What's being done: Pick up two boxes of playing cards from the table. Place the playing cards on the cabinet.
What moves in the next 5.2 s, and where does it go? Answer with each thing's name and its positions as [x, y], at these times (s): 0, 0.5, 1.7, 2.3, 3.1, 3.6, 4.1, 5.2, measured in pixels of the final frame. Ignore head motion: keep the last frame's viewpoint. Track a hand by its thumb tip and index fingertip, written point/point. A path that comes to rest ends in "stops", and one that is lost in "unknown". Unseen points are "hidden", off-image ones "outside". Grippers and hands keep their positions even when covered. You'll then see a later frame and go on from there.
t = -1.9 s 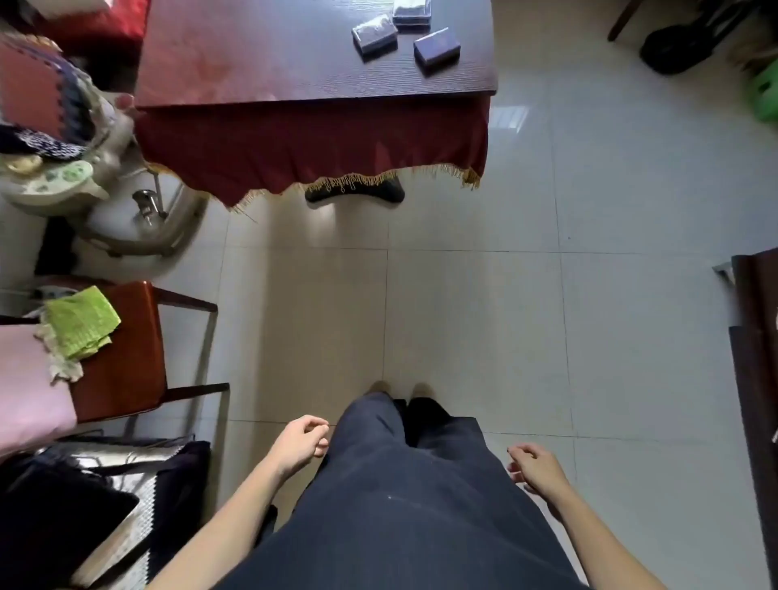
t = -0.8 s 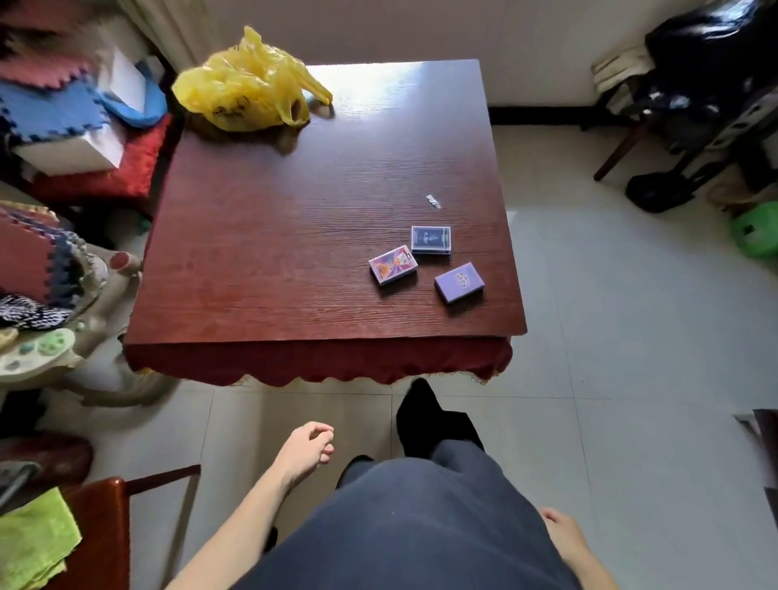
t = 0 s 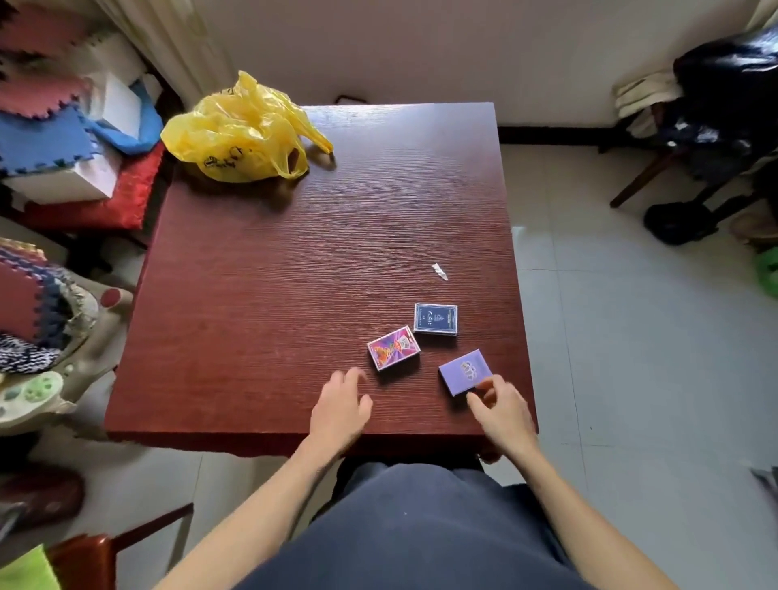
colorful red-pink playing card box: [393, 348] [400, 343] [395, 447] outside outside outside outside outside
lavender playing card box: [466, 372] [461, 369] [522, 553] outside outside outside outside outside
left hand: [366, 399]/[365, 381] [389, 366]/[415, 337] [401, 459]/[407, 434] outside outside outside outside outside
right hand: [470, 400]/[474, 392] [444, 382]/[463, 356] [536, 549]/[520, 548] outside outside outside outside outside

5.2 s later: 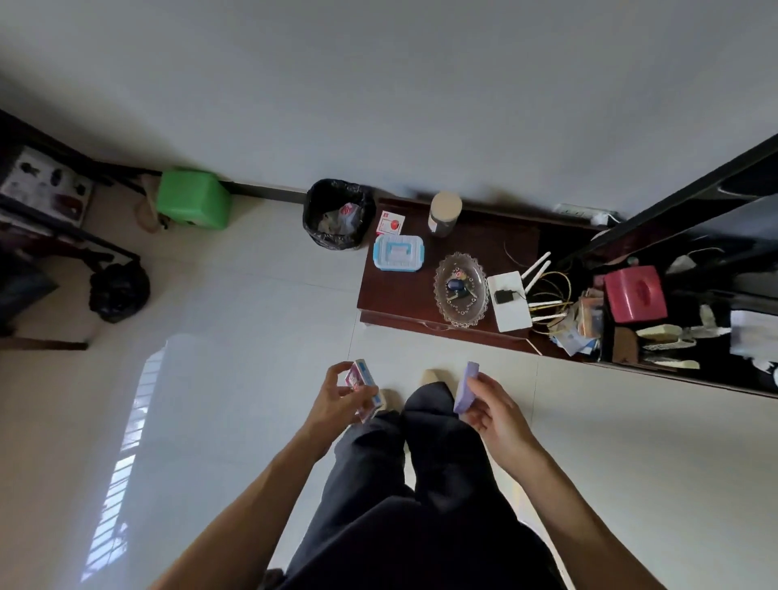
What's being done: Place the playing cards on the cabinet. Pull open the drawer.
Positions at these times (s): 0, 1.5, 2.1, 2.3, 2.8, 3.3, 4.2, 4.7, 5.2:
colorful red-pink playing card box: [363, 388] [381, 292] stops
lavender playing card box: [467, 388] [407, 296] stops
dark wooden drawer: [440, 330] [440, 330] [440, 330] [440, 330] [437, 335] [437, 338] [432, 357] [430, 368] [428, 371]
left hand: [375, 392]/[355, 370] [389, 297]/[373, 281] [389, 391]/[389, 392] [394, 390]/[394, 393] [401, 334]/[400, 335] [397, 331]/[391, 330] [391, 360]/[384, 358] [388, 378]/[381, 379] [388, 381]/[386, 385]
right hand: [467, 381]/[461, 389] [407, 316]/[403, 307] [434, 344]/[439, 326] [434, 346]/[439, 330] [430, 356]/[437, 342] [479, 343]/[491, 351] [473, 375]/[482, 376] [471, 392]/[481, 394] [470, 397]/[470, 400]

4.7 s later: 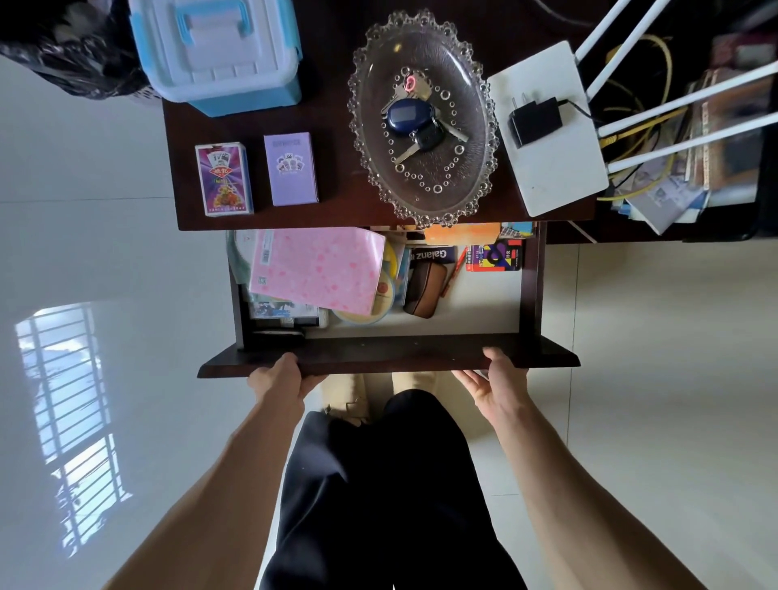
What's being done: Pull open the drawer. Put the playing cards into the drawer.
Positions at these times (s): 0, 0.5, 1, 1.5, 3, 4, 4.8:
colorful red-pink playing card box: [224, 179] [224, 179] [224, 179] [225, 172] [392, 329] [416, 322] [476, 328]
lavender playing card box: [291, 169] [291, 169] [291, 169] [285, 170] [492, 296] stops
left hand: [299, 366]/[289, 367] [301, 374]/[301, 379] [243, 298]/[231, 280] [248, 210]/[210, 139] [388, 356]/[394, 299] [403, 353]/[410, 277] [369, 379]/[361, 356]
right hand: [479, 354]/[497, 348] [479, 362]/[478, 365] [337, 300]/[345, 287] [295, 194]/[259, 152] [473, 292]/[512, 291] [395, 337]/[418, 303] [454, 340]/[478, 332]

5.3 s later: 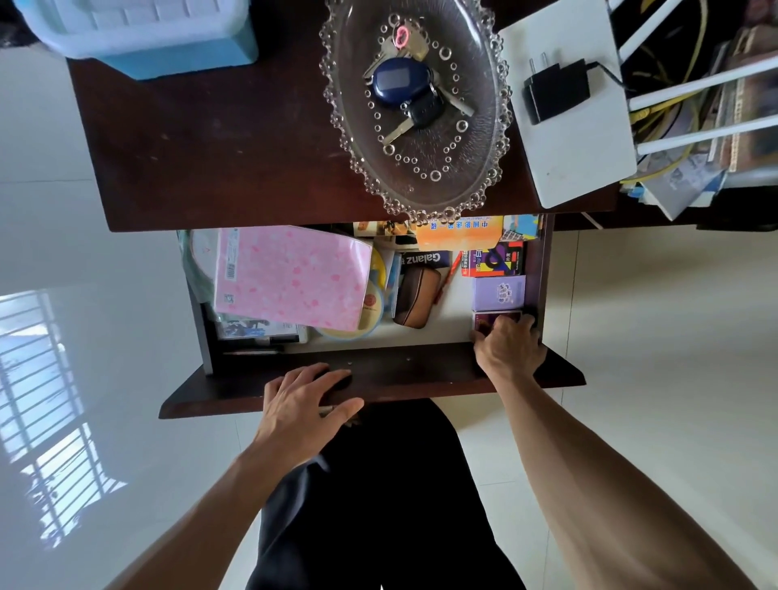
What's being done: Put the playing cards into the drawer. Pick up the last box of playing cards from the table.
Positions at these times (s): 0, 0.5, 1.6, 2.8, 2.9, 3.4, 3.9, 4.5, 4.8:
right hand: [478, 334]/[502, 333] [463, 332]/[496, 285] unknown

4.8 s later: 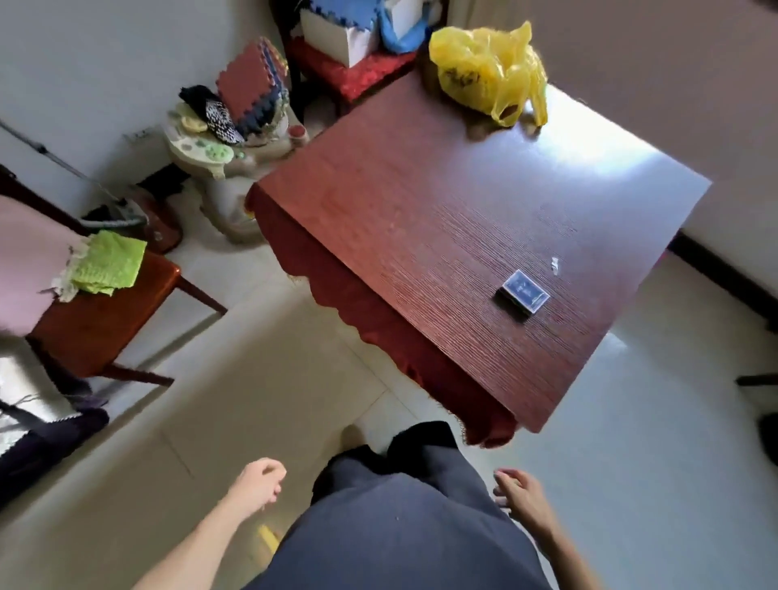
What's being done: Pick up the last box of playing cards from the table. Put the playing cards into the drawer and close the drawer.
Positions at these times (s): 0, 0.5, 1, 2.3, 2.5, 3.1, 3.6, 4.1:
dark blue playing card box: [525, 292] [525, 292] [525, 292] [508, 417] [440, 514] outside outside outside
left hand: [277, 479]/[283, 483] [371, 339]/[374, 342] [362, 315]/[362, 319] [348, 313]/[346, 318] [362, 323]/[357, 325] [446, 480]/[443, 483] [479, 540]/[474, 542] outside
right hand: [501, 484]/[495, 488] [491, 483]/[486, 482] [521, 339]/[522, 345] [499, 391]/[515, 411] [439, 486]/[447, 511] outside outside outside

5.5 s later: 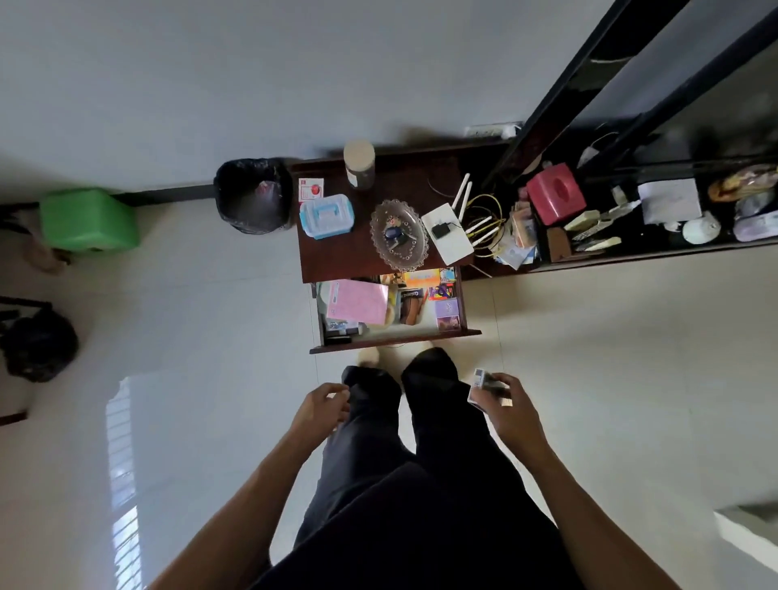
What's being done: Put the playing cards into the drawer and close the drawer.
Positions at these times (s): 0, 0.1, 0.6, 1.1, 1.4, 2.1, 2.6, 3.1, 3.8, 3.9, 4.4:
dark blue playing card box: [489, 388] [478, 360] [432, 279] [417, 294] [424, 297] [429, 296] [421, 289] stops
dark wooden drawer: [393, 316] [393, 316] [393, 316] [393, 316] [393, 316] [393, 316] [393, 316] [392, 319] [394, 314] [392, 311] [391, 300]
left hand: [343, 396]/[350, 396] [350, 394]/[357, 396] [370, 383]/[374, 386] [358, 342]/[362, 346] [357, 342]/[362, 347] [359, 341]/[364, 347] [352, 343]/[356, 347] [348, 346]/[341, 348] [348, 335]/[337, 342] [347, 331]/[336, 337] [343, 312]/[338, 317]
right hand: [473, 391]/[485, 380] [466, 380]/[480, 371] [435, 318]/[447, 316] [427, 325]/[442, 316] [432, 328]/[446, 316] [437, 325]/[449, 313] [445, 342]/[444, 350] [444, 342]/[450, 338] [445, 331]/[453, 327] [444, 326]/[452, 322] [439, 305]/[451, 302]

